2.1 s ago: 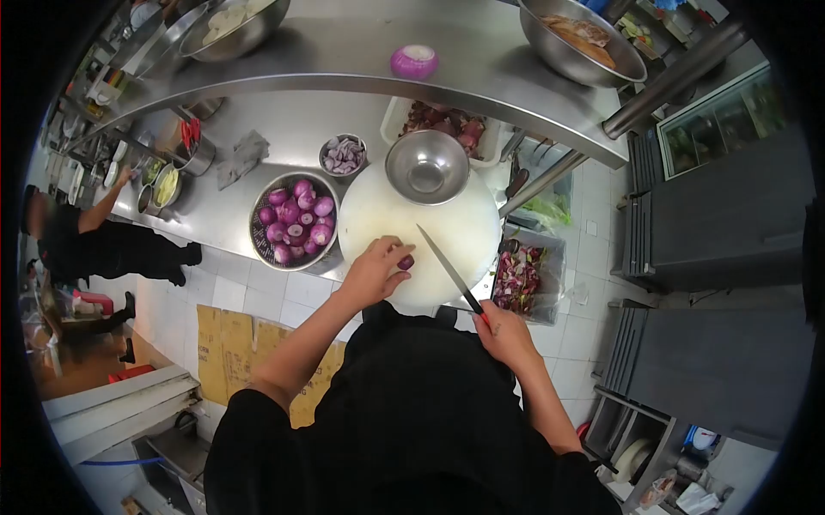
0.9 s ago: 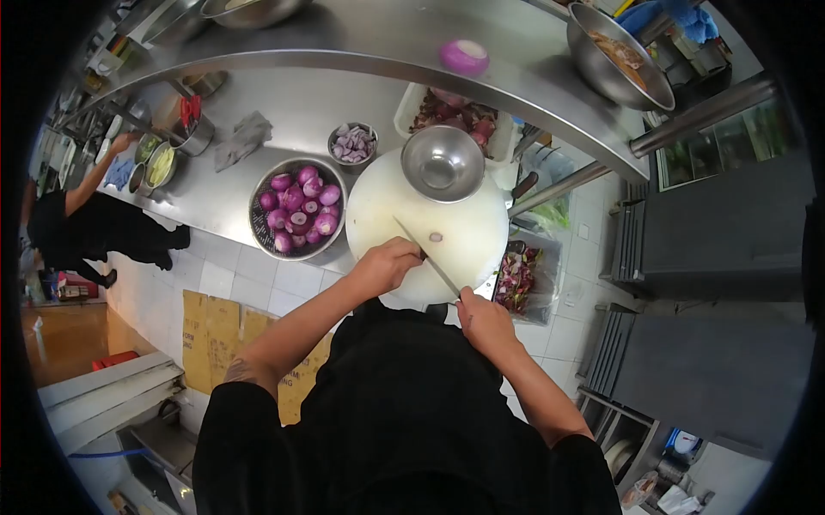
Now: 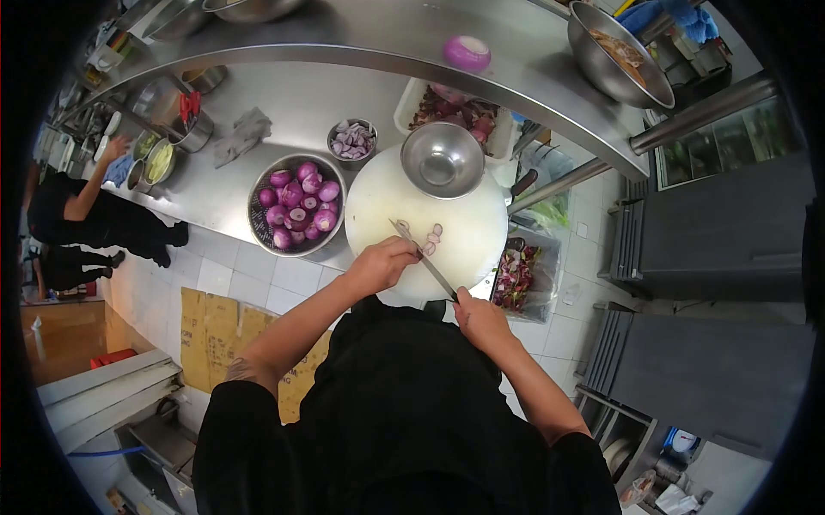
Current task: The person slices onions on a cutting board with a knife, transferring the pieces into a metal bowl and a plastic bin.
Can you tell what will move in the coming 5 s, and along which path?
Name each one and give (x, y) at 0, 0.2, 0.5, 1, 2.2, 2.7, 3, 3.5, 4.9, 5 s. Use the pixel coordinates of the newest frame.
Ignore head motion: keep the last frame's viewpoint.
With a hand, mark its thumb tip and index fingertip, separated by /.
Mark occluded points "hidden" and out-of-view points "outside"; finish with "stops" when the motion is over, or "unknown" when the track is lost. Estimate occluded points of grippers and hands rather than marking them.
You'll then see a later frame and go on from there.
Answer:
red-handled kitchen knife: (434, 272) (435, 272) (439, 266) (436, 268) (449, 272) (490, 289) (475, 275) (432, 317) (400, 300) (413, 315)
bunch of thin onion slivers: (432, 238) (432, 238) (432, 238) (432, 238) (432, 238) (442, 245) (439, 245) (417, 260) (351, 131) hidden
left hand: (407, 261)/(415, 261) (406, 263)/(415, 261) (409, 258)/(417, 257) (406, 260)/(414, 259) (403, 278)/(416, 265) (425, 260)/(432, 229) (423, 250)/(427, 226) (430, 248)/(436, 217) (351, 127)/(356, 115) (358, 155)/(360, 128)
right hand: (455, 305)/(465, 302) (456, 306)/(464, 303) (461, 301)/(468, 299) (457, 300)/(465, 296) (475, 311)/(473, 288) (515, 332)/(513, 309) (485, 323)/(489, 297) (424, 339)/(418, 345) (394, 331)/(392, 341) (406, 345)/(402, 357)

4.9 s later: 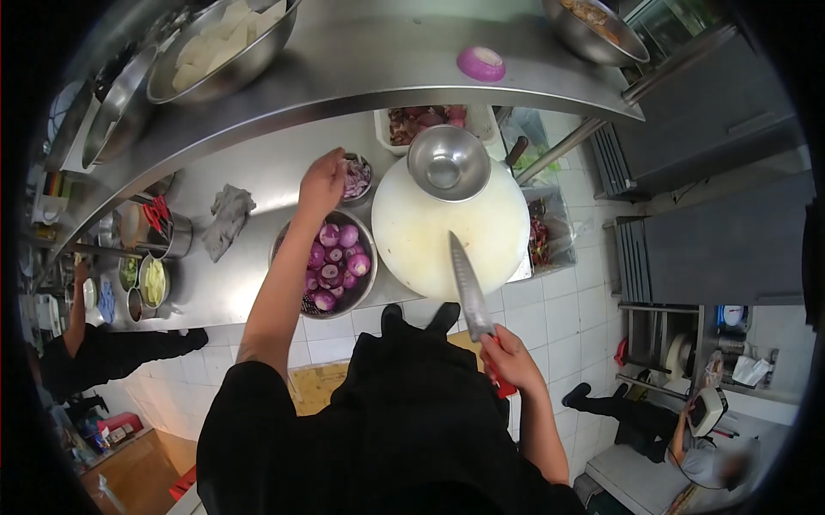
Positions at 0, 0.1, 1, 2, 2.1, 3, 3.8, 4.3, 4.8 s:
red-handled kitchen knife: (473, 306) (489, 314) (481, 307) (527, 265) (529, 267) (512, 273) (517, 263) (520, 263) (540, 267)
shallow steel bowl: (449, 162) (449, 162) (449, 162) (449, 162) (449, 162) (421, 157) (341, 174) stops
steel pot of sliced onions: (352, 178) (352, 178) (347, 178) (386, 14) (383, 7) (391, 12) stops
thick cut red onion piece: (481, 63) (481, 63) (481, 63) (481, 63) (481, 63) (481, 63) (481, 63) (493, 68) (502, 237)
left hand: (345, 166)/(342, 152) (362, 190)/(351, 163) (327, 176)/(323, 181) (314, 9)/(319, 38) outside/(327, 23) (388, 173)/(385, 179) (341, 244)/(329, 224) (503, 104)/(526, 71) (498, 245)/(511, 229)
right hand: (481, 336)/(482, 345) (496, 343)/(496, 354) (488, 342)/(494, 349) (560, 284)/(563, 279) (560, 288)/(563, 282) (539, 305)/(545, 306) (529, 289)/(534, 289) (533, 285)/(544, 288) (549, 289)/(546, 290)

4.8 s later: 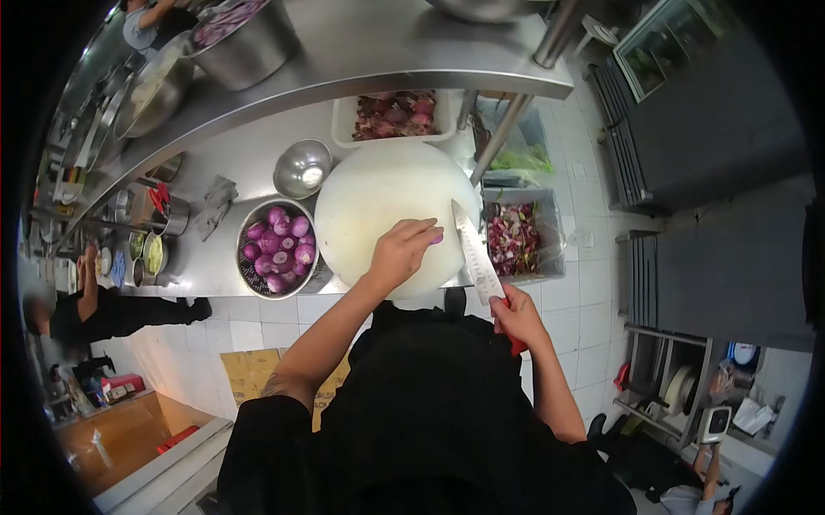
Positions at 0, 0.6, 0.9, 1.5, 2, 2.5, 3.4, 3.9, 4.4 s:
red-handled kitchen knife: (483, 274) (483, 298) (481, 302) (480, 302) (479, 299) (469, 290) (449, 273) (453, 298) (485, 301)
left hand: (426, 245)/(438, 228) (432, 255)/(434, 243) (432, 255)/(435, 243) (433, 255)/(433, 244) (433, 255)/(433, 244) (424, 251)/(425, 244) (425, 245)/(426, 241) (425, 246)/(430, 243) (432, 259)/(441, 238)
right hand: (490, 300)/(489, 301) (488, 314)/(489, 326) (484, 317)/(485, 328) (483, 318)/(483, 330) (482, 315)/(485, 330) (471, 302)/(478, 319) (449, 282)/(458, 301) (460, 308)/(477, 322) (489, 315)/(495, 331)

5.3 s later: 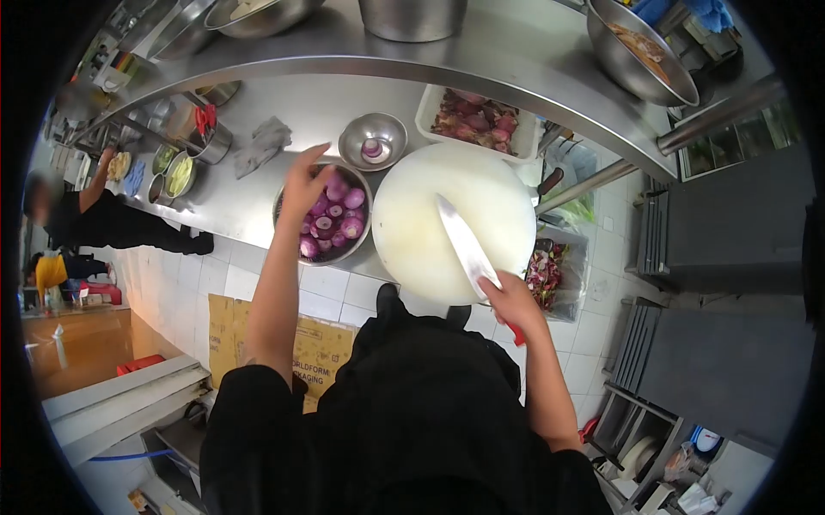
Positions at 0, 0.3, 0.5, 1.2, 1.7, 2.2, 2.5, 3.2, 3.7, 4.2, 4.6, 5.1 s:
red-handled kitchen knife: (478, 265) (505, 269) (507, 270) (505, 269) (467, 273) (468, 288) (472, 299) (455, 275) (468, 294) (470, 301) (455, 281) (462, 289)
peeled red onion: hidden hidden (301, 201) (365, 202) (430, 255) stops
left hand: (331, 168)/(327, 146) (277, 199)/(273, 188) (308, 209)/(306, 188) (364, 204)/(366, 186) (427, 261)/(430, 250) (433, 257)/(430, 246) (432, 257)/(431, 248) (432, 257)/(430, 246) (432, 255)/(426, 241) stops
right hand: (479, 278)/(484, 287) (504, 294)/(508, 299) (507, 294)/(515, 297) (506, 294)/(512, 296) (483, 305)/(488, 297) (489, 327)/(496, 323) (492, 338)/(498, 334) (475, 309)/(480, 306) (490, 332)/(496, 328) (493, 339)/(498, 337) (475, 314)/(478, 310) (482, 325)/(487, 319)

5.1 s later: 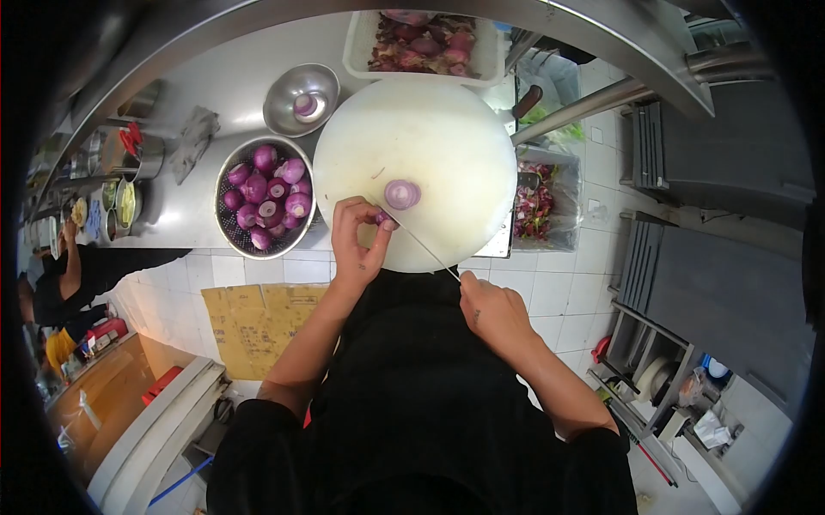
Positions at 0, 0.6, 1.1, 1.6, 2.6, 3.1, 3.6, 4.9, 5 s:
red-handled kitchen knife: (433, 256) (441, 270) (441, 269) (425, 250) (429, 246) (511, 261) (515, 276) (499, 220) (501, 222)
peeled red onion: (385, 221) (386, 219) (385, 218) (386, 219) (384, 221) (482, 217) (486, 217) (469, 227) (469, 231)
left hand: (389, 221)/(376, 212) (393, 222)/(376, 212) (392, 221)/(375, 211) (390, 221)/(378, 210) (387, 229)/(382, 211) (485, 216)/(480, 202) (479, 229)/(489, 204) (469, 243)/(468, 211) (471, 245)/(470, 215)
right hand: (464, 296)/(470, 289) (476, 313)/(482, 308) (478, 309)/(482, 307) (455, 284)/(458, 278) (463, 284)/(468, 280) (512, 276)/(511, 286) (517, 294)/(518, 311) (506, 257)/(512, 231) (506, 258)/(512, 231)

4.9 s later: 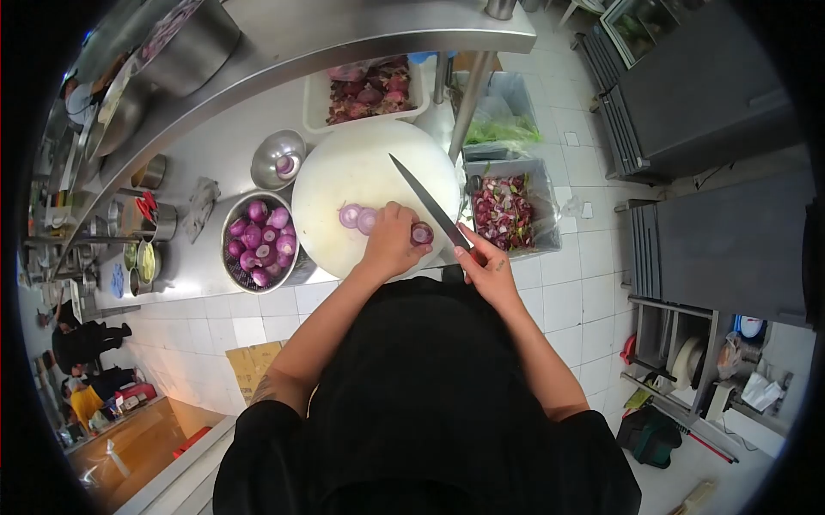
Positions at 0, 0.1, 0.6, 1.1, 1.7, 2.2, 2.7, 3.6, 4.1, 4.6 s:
red-handled kitchen knife: (443, 220) (447, 222) (442, 257) (444, 253) (479, 231) (467, 232) (372, 233) (426, 202) (516, 196) (493, 231)
peeled red onion: (420, 233) (421, 236) (421, 235) (419, 238) (420, 245) (395, 243) (387, 206) (413, 223) (473, 224) (413, 203)
left hand: (424, 248)/(415, 219) (426, 249)/(417, 222) (413, 255)/(421, 237) (419, 250)/(419, 236) (425, 261)/(425, 234) (402, 248)/(409, 228) (378, 211)/(383, 189) (417, 229)/(423, 202) (471, 220)/(477, 203) (402, 199)/(410, 186)
right hand: (457, 250)/(460, 228) (457, 252)/(461, 229) (459, 289)/(460, 273) (461, 285)/(462, 274) (492, 267)/(495, 252) (480, 268)/(482, 252) (407, 277)/(423, 209) (448, 256)/(450, 213) (525, 240)/(523, 211) (498, 266)/(503, 238)

